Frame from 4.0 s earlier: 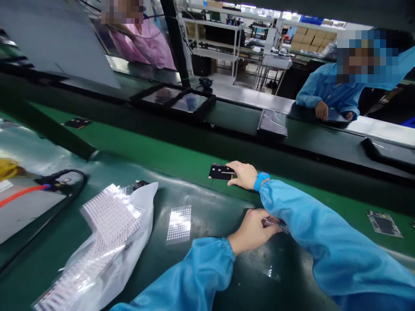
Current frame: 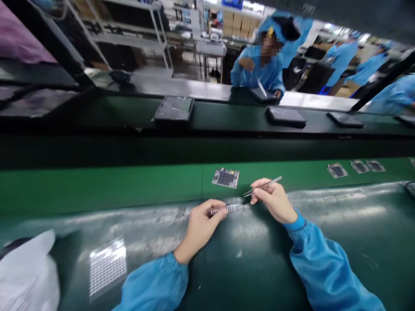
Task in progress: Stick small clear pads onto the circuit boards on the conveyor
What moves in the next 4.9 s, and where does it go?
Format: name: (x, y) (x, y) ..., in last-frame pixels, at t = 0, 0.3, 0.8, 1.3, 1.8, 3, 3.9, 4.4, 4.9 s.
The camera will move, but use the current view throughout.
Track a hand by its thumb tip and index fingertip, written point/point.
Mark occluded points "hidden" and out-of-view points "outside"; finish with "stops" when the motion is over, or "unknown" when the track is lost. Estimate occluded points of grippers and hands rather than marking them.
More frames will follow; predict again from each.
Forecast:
strip of small clear pads: (224, 209) (222, 215) (221, 216) stops
metal tweezers: (263, 186) (251, 200) (250, 200) (257, 186) (249, 166) (261, 164) (257, 182) (254, 194) (251, 194)
right hand: (251, 193)/(250, 192) (244, 204)/(243, 203) (240, 204)/(239, 206) (247, 188)/(247, 188) (239, 169)/(245, 167) (256, 169)/(252, 170) (254, 179)/(254, 194) (239, 193)/(243, 200) (239, 195)/(241, 198)

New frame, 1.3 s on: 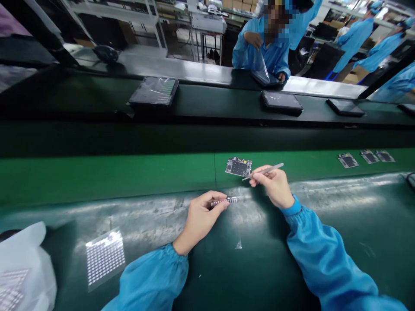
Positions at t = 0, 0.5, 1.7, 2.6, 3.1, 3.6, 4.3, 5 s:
metal tweezers: (263, 172) (255, 151) (267, 148) (262, 167) (259, 180) (256, 179) (254, 180) (253, 180)
right hand: (252, 173)/(252, 174) (244, 153)/(250, 151) (262, 154)/(257, 155) (260, 165)/(259, 179) (244, 178)/(248, 185) (243, 180)/(245, 184) stops

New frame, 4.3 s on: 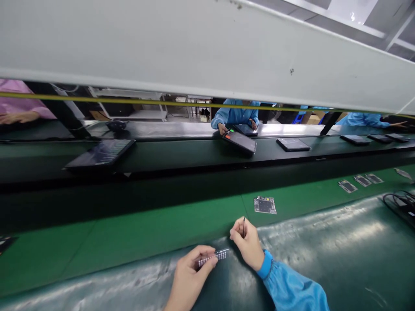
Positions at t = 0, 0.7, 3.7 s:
metal tweezers: (244, 226) (243, 226) (235, 223)
left hand: (215, 258)/(215, 256) (214, 258)/(213, 256) (220, 249)/(214, 248)

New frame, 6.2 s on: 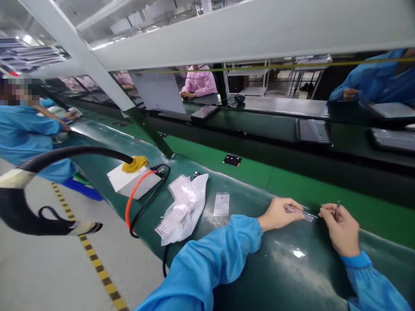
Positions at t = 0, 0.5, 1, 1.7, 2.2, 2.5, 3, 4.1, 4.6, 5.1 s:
strip of small clear pads: (300, 213) (298, 221) (287, 215) (293, 217) stops
metal tweezers: (337, 210) (276, 162) (245, 163) (311, 173) (344, 214) (335, 217) (331, 217) (364, 187) (368, 190) (376, 193)
small black circuit board: (232, 160) (232, 160) (238, 160) (316, 187) (369, 199) stops
left hand: (307, 219)/(304, 211) (301, 228)/(301, 221) (299, 224)/(301, 221) (296, 219)/(297, 216) (297, 218)/(297, 216) (296, 218)/(297, 217) (297, 218)/(297, 217) (295, 216)/(296, 215) stops
right hand: (321, 209)/(323, 208) (271, 168)/(271, 167) (246, 168)/(245, 158) (309, 181)/(308, 169) (349, 207)/(334, 214) (320, 217)/(321, 214) (316, 216)/(316, 216) (348, 184)/(353, 186) (350, 186)/(355, 188) (359, 191)/(362, 191)

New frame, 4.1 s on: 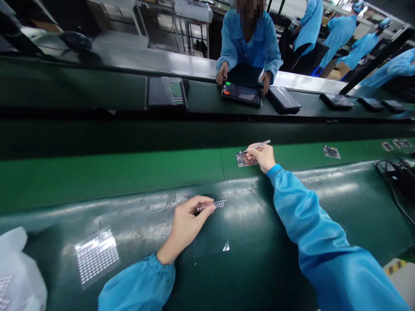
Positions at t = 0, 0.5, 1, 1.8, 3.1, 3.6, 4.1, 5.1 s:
strip of small clear pads: (211, 206) (211, 206) (211, 205) (208, 205) (215, 209) (218, 212) (217, 208) (209, 205)
metal tweezers: (255, 147) (258, 147) (262, 149) (247, 169) (244, 178) (243, 178) (242, 179) (236, 173)
left hand: (212, 207)/(213, 205) (211, 207)/(213, 204) (212, 207)/(212, 204) (211, 206)/(210, 204) (221, 213)/(217, 205) (224, 213)/(220, 202) (221, 212)/(218, 204) (213, 205)/(211, 202)
right hand: (246, 148)/(249, 148) (248, 149)/(251, 148) (253, 151)/(255, 150) (238, 166)/(241, 169) (230, 180)/(233, 180) unknown

